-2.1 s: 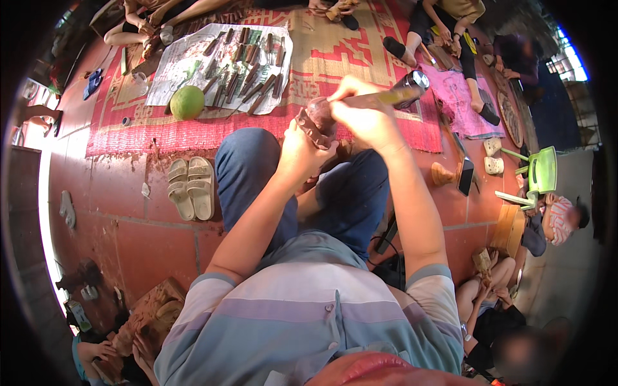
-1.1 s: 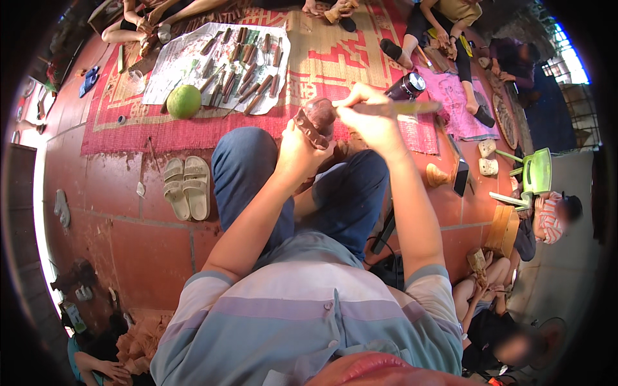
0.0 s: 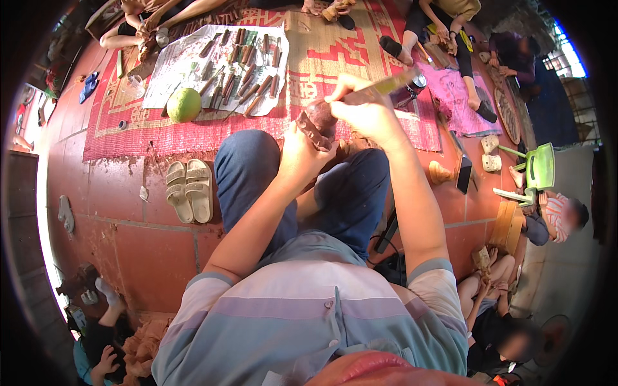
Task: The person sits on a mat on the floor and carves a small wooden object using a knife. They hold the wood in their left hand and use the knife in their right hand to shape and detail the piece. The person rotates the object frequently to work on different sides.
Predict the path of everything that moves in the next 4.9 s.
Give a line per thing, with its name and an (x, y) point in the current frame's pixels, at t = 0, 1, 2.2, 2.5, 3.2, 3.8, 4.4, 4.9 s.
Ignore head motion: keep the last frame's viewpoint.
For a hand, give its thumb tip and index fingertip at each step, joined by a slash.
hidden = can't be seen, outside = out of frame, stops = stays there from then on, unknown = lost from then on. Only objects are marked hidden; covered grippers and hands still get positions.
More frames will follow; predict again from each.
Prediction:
long flat metal carving knife: (377, 90) (334, 105) (402, 121) (409, 118) (390, 115) (374, 98) (352, 101) (338, 125)
right hand: (333, 106)/(335, 104) (318, 116)/(322, 112) (353, 108)/(358, 110) (362, 109)/(365, 106) (344, 112)/(349, 113) (329, 110)/(333, 110) (318, 113)/(322, 112) (321, 120)/(328, 118)

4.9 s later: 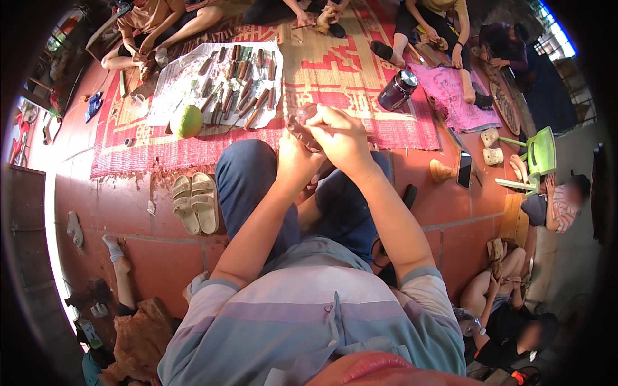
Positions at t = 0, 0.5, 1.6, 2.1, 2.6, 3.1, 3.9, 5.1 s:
long flat metal carving knife: (328, 127) (380, 124) (367, 113) (360, 154) (344, 157) (376, 171) (364, 171) (366, 160)
left hand: (329, 141)/(320, 125) (325, 145)/(317, 124) (326, 146)/(318, 127) (321, 151)/(306, 131) (319, 147)/(308, 131) (320, 149)/(313, 145) (319, 145)/(312, 132) (321, 148)/(313, 132)
right hand: (312, 124)/(317, 122) (334, 120)/(337, 119) (323, 124)/(326, 121) (337, 143)/(341, 135) (323, 146)/(324, 141) (341, 139)/(344, 136) (338, 140)/(341, 138) (340, 131)/(344, 133)

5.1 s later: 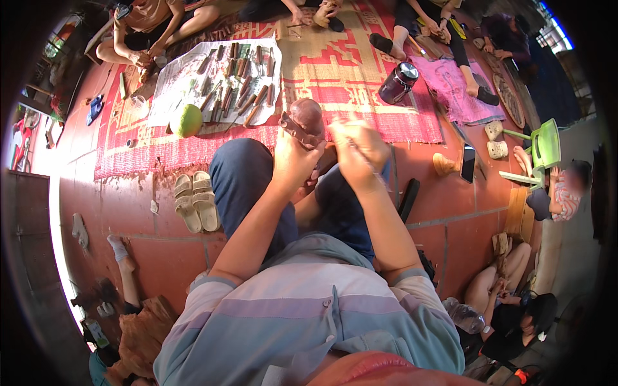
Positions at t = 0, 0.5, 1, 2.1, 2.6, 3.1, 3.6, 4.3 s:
reddish-brown carved wooden statue: (304, 125) (298, 124) (300, 128) (302, 137) (302, 139) stops
long flat metal carving knife: (361, 154) (348, 154) (384, 152) (407, 147) (384, 157) (384, 155) (397, 157) (408, 153)
left hand: (318, 143)/(310, 127) (316, 142)/(308, 124) (314, 142)/(302, 127) (264, 119)/(266, 102) (274, 119)/(269, 103) (138, 195)/(136, 181) (196, 287)/(179, 271) (197, 282)/(195, 267)
right hand: (334, 126)/(338, 127) (317, 139)/(319, 134) (337, 133)/(342, 131) (395, 133)/(395, 132) (372, 146)/(373, 148) (372, 147)/(372, 143) (388, 147)/(386, 145) (391, 143)/(395, 137)

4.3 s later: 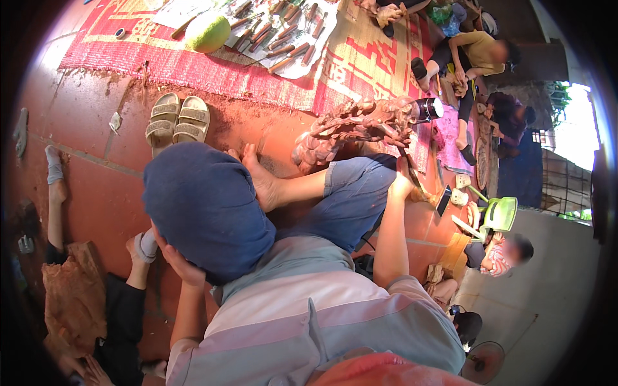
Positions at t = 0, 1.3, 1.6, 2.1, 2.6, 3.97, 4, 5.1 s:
long flat metal carving knife: (413, 174) (417, 184) (417, 181) (404, 175) (380, 193) (331, 166) stops
left hand: (162, 246)/(157, 221) (98, 195)/(126, 179) (132, 185)/(162, 163) (153, 196)/(163, 180) (411, 132)/(426, 93) (310, 159)/(312, 148) (312, 160)/(313, 149) (310, 162)/(309, 153)
right hand: (403, 159)/(408, 155) (409, 167)/(412, 162) (414, 159)/(406, 154) (403, 162)/(405, 161) (365, 175)/(366, 177) (327, 169)/(323, 160) (327, 169)/(322, 159) (326, 172)/(319, 164)

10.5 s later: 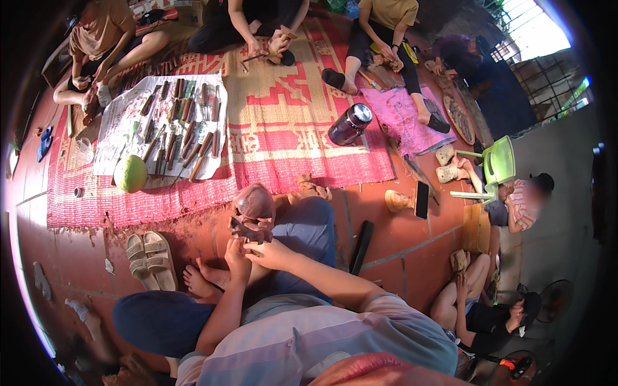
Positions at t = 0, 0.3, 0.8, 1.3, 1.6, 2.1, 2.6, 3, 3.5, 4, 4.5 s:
long flat metal carving knife: (253, 251) (256, 248) (264, 250) (262, 249) (268, 248) (264, 246) (266, 245) (255, 245) stops
left hand: (246, 247)/(246, 241) (248, 245)/(245, 244) (254, 246)/(252, 242) (255, 244)/(253, 237) (260, 248)/(257, 238) (255, 242)/(252, 235) (257, 246)/(255, 237) (247, 241)/(244, 244) stops
right hand: (250, 255)/(246, 249) (253, 252)/(248, 246) (260, 251)/(253, 246) (257, 250)/(257, 250) (263, 253)/(258, 248) (262, 250)/(257, 244) (260, 249)/(261, 247) (252, 246)/(254, 248) (256, 251)/(255, 251) (257, 253)/(252, 248) (256, 248)/(252, 243)

